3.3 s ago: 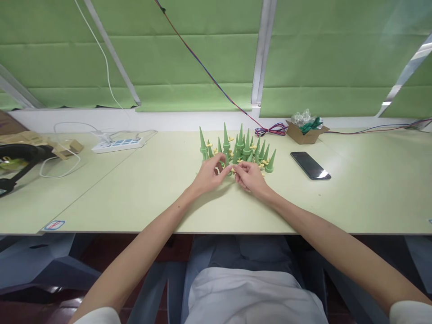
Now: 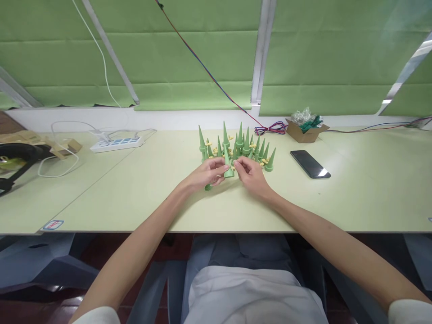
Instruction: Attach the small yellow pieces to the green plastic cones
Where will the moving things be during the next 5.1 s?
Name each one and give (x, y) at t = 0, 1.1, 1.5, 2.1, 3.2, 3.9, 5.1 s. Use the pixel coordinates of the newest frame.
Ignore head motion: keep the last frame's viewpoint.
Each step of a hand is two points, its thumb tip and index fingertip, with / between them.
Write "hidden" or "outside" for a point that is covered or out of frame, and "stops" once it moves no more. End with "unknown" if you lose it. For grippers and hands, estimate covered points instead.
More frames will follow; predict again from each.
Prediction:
left hand: (233, 167)/(224, 172) (231, 172)/(235, 169) (228, 159)/(224, 159) (232, 163)/(224, 174) (228, 170)/(234, 167) (231, 160)/(224, 171) (233, 169)/(223, 174)

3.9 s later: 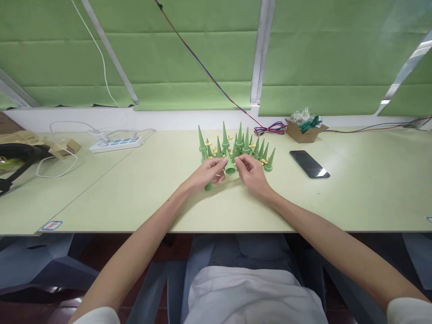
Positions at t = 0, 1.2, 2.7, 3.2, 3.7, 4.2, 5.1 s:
left hand: (231, 160)/(224, 171) (232, 169)/(223, 174) (230, 159)/(226, 165) (235, 168)/(230, 170) (236, 172)/(231, 167) (232, 172)/(233, 166) (225, 169)/(236, 167)

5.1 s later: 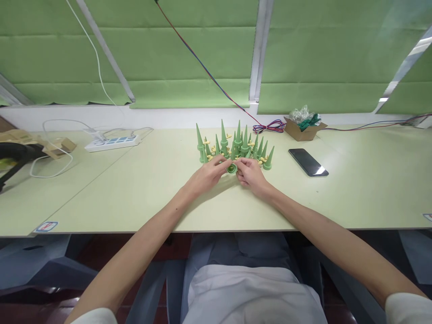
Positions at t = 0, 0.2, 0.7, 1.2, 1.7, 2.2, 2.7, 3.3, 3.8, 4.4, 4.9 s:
left hand: (223, 168)/(234, 165) (222, 167)/(233, 164) (226, 154)/(226, 163) (231, 160)/(226, 164) (233, 163)/(224, 168) (233, 164)/(226, 168) (232, 167)/(231, 167) (230, 170)/(239, 166) (226, 166)/(234, 162) (232, 162)/(227, 171) (234, 167)/(224, 173)

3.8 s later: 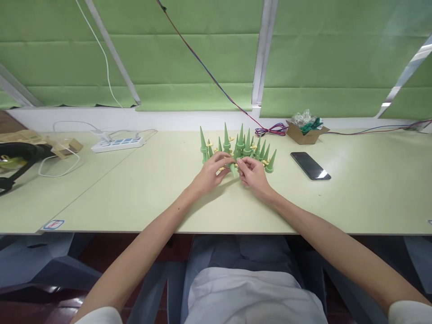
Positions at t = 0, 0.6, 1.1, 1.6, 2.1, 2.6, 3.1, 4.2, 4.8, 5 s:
left hand: (229, 168)/(237, 164) (235, 164)/(230, 173) (237, 169)/(227, 175) (237, 170)/(225, 176) (235, 172)/(231, 176) (231, 171)/(236, 168) (234, 166)/(227, 168) (238, 170)/(228, 171) (235, 171)/(227, 174) (234, 172)/(234, 172)

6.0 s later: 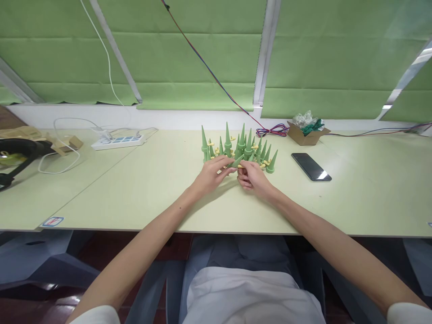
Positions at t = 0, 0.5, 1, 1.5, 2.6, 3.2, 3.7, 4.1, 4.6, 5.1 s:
green plastic cone: (236, 163) (237, 166) (235, 167) (234, 166) (236, 161) (236, 162) (236, 162) (227, 166) (223, 178) (225, 181)
small yellow valve piece: (240, 167) (241, 169) (239, 168) (238, 168) (237, 167) (235, 168) (236, 167) (232, 168) (229, 180) (231, 182)
left hand: (235, 169)/(237, 166) (237, 172)/(234, 174) (240, 171)/(230, 176) (239, 172)/(233, 176) (238, 165)/(237, 172) (239, 165)/(238, 177) (238, 163)/(235, 173) (233, 162)/(227, 169) (226, 174)/(222, 180) (225, 176)/(227, 175)
right hand: (236, 162)/(245, 172) (236, 166)/(246, 173) (239, 164)/(246, 174) (239, 165)/(246, 175) (231, 169)/(244, 176) (230, 170)/(239, 177) (229, 169)/(243, 176) (238, 161)/(244, 173) (237, 169)/(235, 172) (237, 171)/(231, 167)

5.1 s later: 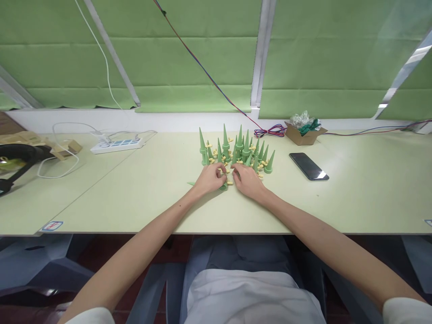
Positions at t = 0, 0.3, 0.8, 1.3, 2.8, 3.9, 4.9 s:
small yellow valve piece: hidden (226, 168) (226, 168) (226, 168) (228, 166) (231, 168) (235, 164)
left hand: (224, 177)/(226, 176) (225, 166)/(222, 170) (224, 162)/(222, 168) (224, 163)/(222, 169) (230, 162)/(228, 168) (232, 164)/(229, 173) (234, 177)/(229, 181)
right hand: (235, 172)/(229, 168) (236, 174)/(227, 168) (237, 176)/(225, 170) (237, 178)/(227, 174) (232, 169)/(230, 169) (234, 165)/(235, 176) (236, 161)/(236, 169)

